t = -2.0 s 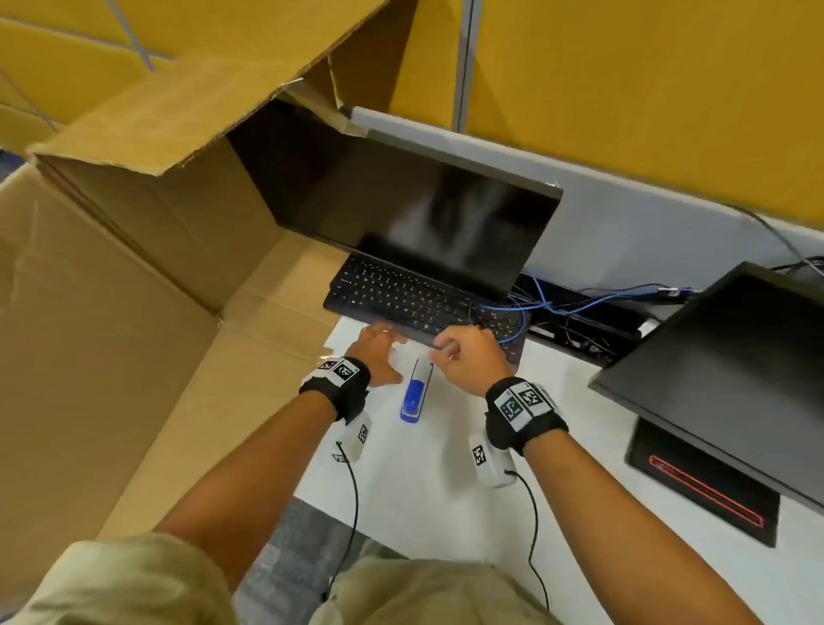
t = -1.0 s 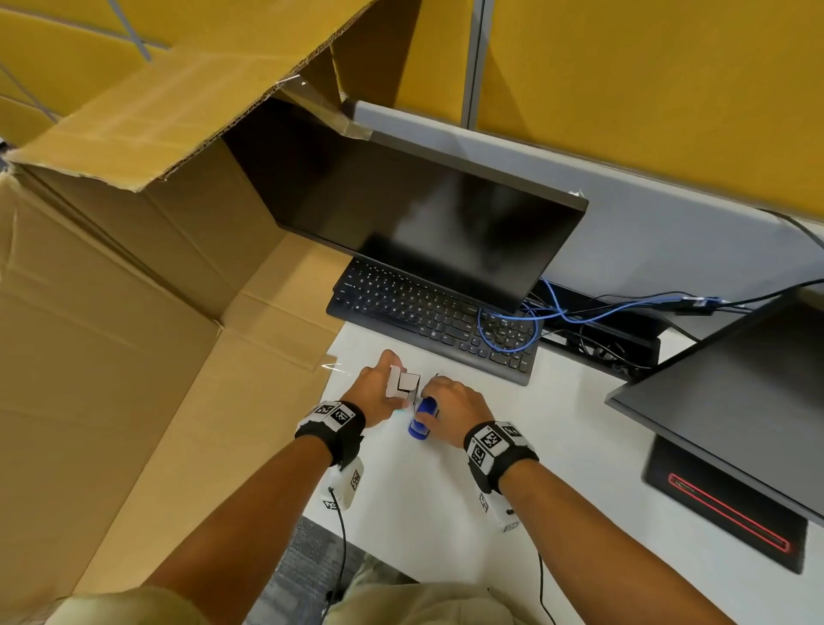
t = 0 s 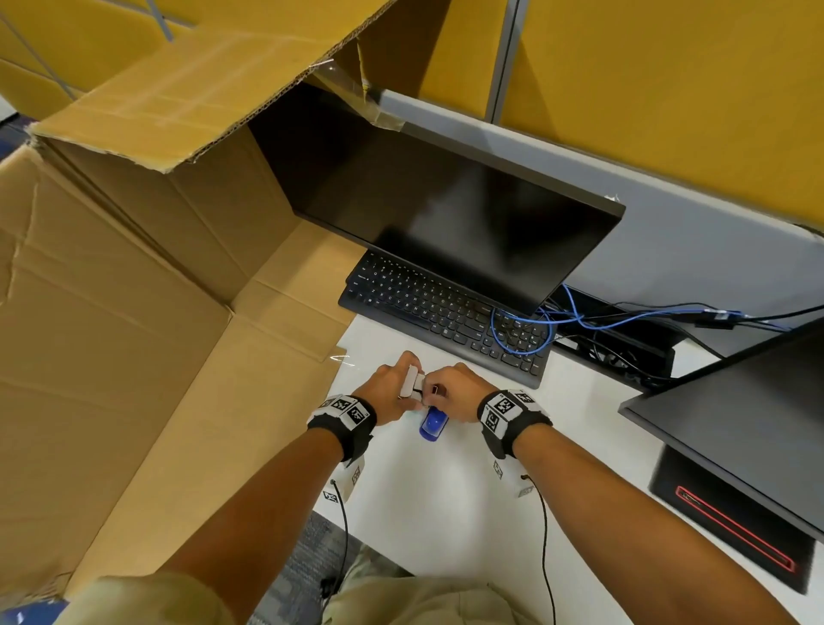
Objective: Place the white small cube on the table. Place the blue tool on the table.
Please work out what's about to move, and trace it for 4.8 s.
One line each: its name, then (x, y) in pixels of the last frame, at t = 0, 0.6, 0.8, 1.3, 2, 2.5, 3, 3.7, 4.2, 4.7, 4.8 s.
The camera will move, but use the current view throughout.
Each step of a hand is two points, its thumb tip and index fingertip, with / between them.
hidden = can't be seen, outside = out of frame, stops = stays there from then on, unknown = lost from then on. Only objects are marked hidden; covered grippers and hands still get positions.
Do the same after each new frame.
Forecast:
small white box: (412, 383) (419, 390) (422, 391) (427, 392) (445, 399) (476, 429) (505, 431) (511, 433) (509, 433) (498, 430) (484, 417)
blue and white stapler: (435, 416) (435, 416) (435, 416) (435, 416) (477, 426) (552, 462) (557, 475) (561, 477) (535, 453) (553, 459) (558, 465)
left hand: (420, 404)/(421, 372) (424, 407)/(423, 377) (425, 408)/(423, 378) (430, 412)/(430, 380) (447, 416)/(448, 386) (483, 444)/(490, 393) (499, 441)/(514, 407) (501, 441)/(512, 406) (502, 441)/(509, 406) (482, 445)/(495, 399) (469, 434)/(482, 396)
right hand: (427, 402)/(428, 402) (451, 394)/(435, 388) (465, 394)/(450, 396) (471, 399)/(475, 390) (462, 421)/(479, 434) (527, 451)/(544, 467) (530, 464)/(548, 474) (526, 463)/(549, 442) (494, 448)/(513, 421) (511, 457)/(547, 426) (520, 463)/(553, 445)

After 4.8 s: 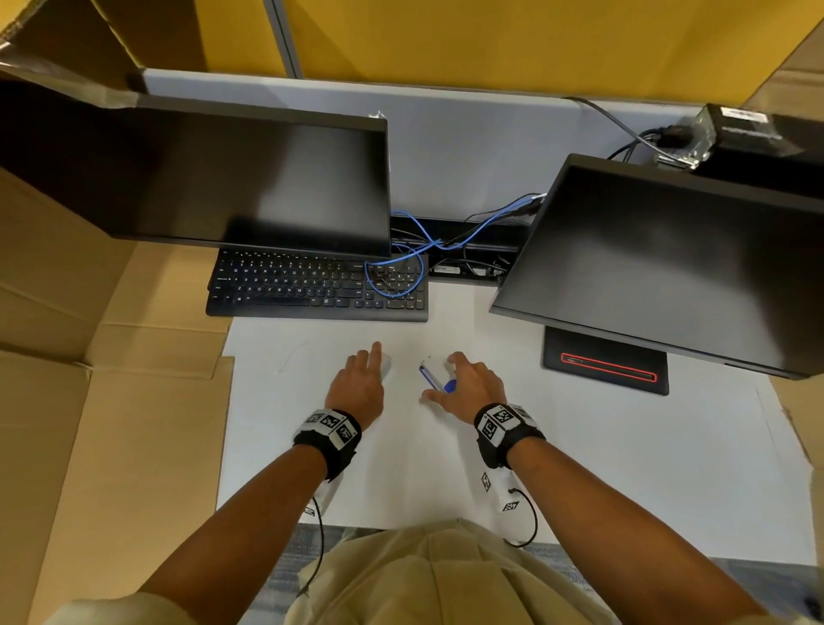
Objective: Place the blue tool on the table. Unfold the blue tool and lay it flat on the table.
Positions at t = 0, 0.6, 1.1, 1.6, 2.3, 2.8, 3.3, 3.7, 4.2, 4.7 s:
small white box: (385, 365) (364, 364) (355, 364) stops
blue and white stapler: (438, 378) (443, 382) (464, 402) (474, 402) (433, 402) (432, 406) (426, 406) stops
left hand: (374, 385)/(375, 347) (344, 389)/(366, 346) (452, 414)/(468, 403) (459, 400)/(463, 382) (385, 402)/(393, 385) (385, 441)/(410, 393) (424, 464)/(444, 403) (430, 463)/(439, 399) stops
right hand: (423, 391)/(450, 363) (433, 401)/(457, 378) (454, 417)/(472, 399) (488, 413)/(493, 414) (479, 403)/(474, 393) (475, 407)/(475, 399) (484, 403)/(477, 380) (481, 393)/(475, 387) (482, 404)/(471, 393) (469, 404)/(461, 402)

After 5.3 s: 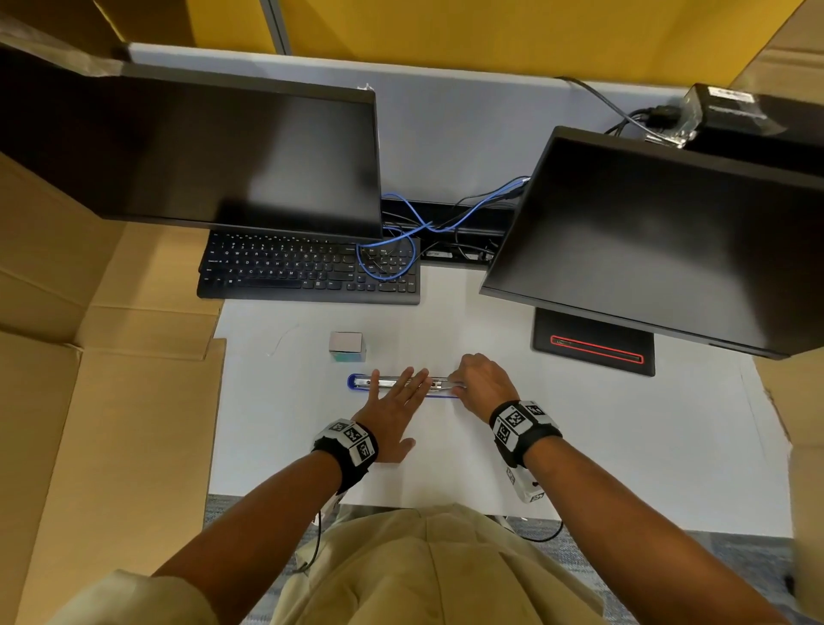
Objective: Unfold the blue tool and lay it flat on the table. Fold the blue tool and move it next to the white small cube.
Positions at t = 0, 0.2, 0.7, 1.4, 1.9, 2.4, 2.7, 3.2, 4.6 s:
small white box: (346, 345) (346, 345) (346, 345) (346, 345) (346, 345) (346, 345) (346, 345) (355, 343) (320, 335)
blue and white stapler: (413, 385) (413, 385) (416, 385) (420, 389) (441, 387) (470, 393) (456, 391) (425, 377) (349, 350)
left hand: (414, 441)/(428, 379) (414, 441)/(427, 379) (411, 439)/(427, 381) (353, 425)/(365, 404) (415, 384)/(421, 358) (450, 416)/(466, 395) (431, 406)/(441, 371) (343, 380)/(351, 346) (323, 341)/(308, 322)
right hand: (452, 384)/(451, 380) (447, 397)/(451, 371) (469, 402)/(466, 394) (469, 387)/(465, 380) (469, 389)/(468, 387) (464, 401)/(475, 393) (464, 402)/(464, 370) (419, 407)/(428, 367) (336, 374)/(353, 341)

